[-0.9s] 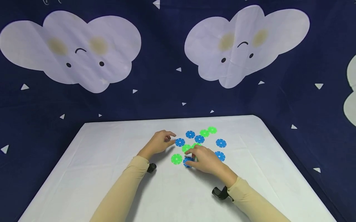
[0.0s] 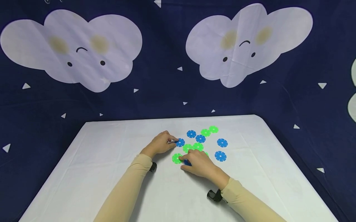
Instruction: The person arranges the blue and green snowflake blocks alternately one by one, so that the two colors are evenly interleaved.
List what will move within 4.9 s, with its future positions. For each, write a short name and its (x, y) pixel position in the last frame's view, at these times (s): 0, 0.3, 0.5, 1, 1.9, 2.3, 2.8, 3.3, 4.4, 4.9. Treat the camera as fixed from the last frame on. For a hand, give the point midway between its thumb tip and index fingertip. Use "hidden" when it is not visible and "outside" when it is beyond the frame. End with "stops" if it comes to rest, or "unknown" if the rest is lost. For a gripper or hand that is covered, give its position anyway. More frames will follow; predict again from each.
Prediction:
blue snowflake block: (180, 142) (176, 144) (175, 145) (174, 145) (175, 145) (174, 145) (171, 144) (169, 143) (140, 140) (118, 140)
left hand: (177, 144) (174, 144) (172, 146) (175, 143) (177, 145) (174, 145) (172, 144) (172, 144) (143, 141) (121, 141)
right hand: (181, 164) (181, 164) (180, 164) (180, 160) (179, 159) (178, 159) (179, 159) (178, 159) stops

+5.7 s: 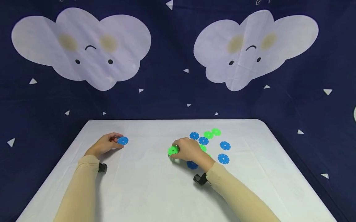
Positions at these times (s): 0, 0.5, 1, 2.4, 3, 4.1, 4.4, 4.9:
green snowflake block: (173, 150) (151, 137) (143, 135) (136, 140) stops
right hand: (172, 152) (150, 138) (143, 137) (137, 141) (136, 141) (136, 141) (137, 140) (144, 146)

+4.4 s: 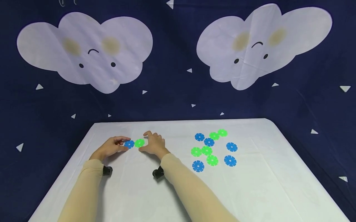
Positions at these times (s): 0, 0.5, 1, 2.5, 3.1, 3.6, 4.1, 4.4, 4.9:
left hand: (129, 145) (132, 141) (141, 142) stops
right hand: (141, 142) (149, 148) (170, 155) (198, 168) stops

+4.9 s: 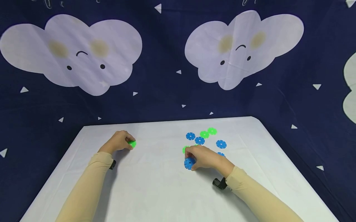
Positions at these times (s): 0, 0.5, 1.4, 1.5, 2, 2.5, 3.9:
blue snowflake block: (189, 163) (190, 163) (175, 155) (172, 152) (157, 144) (148, 142) (140, 143)
right hand: (190, 166) (190, 166) (175, 156) (171, 154) (157, 145) (147, 143) (141, 144)

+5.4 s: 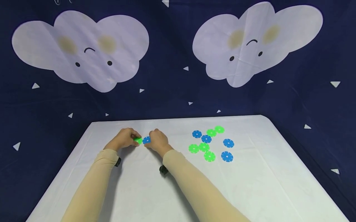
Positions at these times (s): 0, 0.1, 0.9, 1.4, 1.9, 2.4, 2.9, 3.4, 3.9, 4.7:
left hand: (140, 142) (140, 142) (140, 143) (140, 142) (140, 143) (148, 141) stops
right hand: (148, 142) (149, 142) (165, 140) (184, 144) (192, 148) (194, 150) stops

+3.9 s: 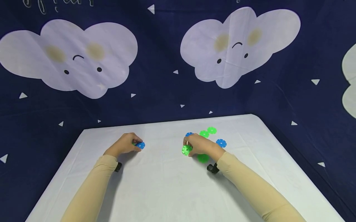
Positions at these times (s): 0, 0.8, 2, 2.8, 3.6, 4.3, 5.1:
green snowflake block: (187, 150) (187, 150) (167, 142) (152, 144) stops
right hand: (187, 152) (189, 152) (168, 143) (153, 145) stops

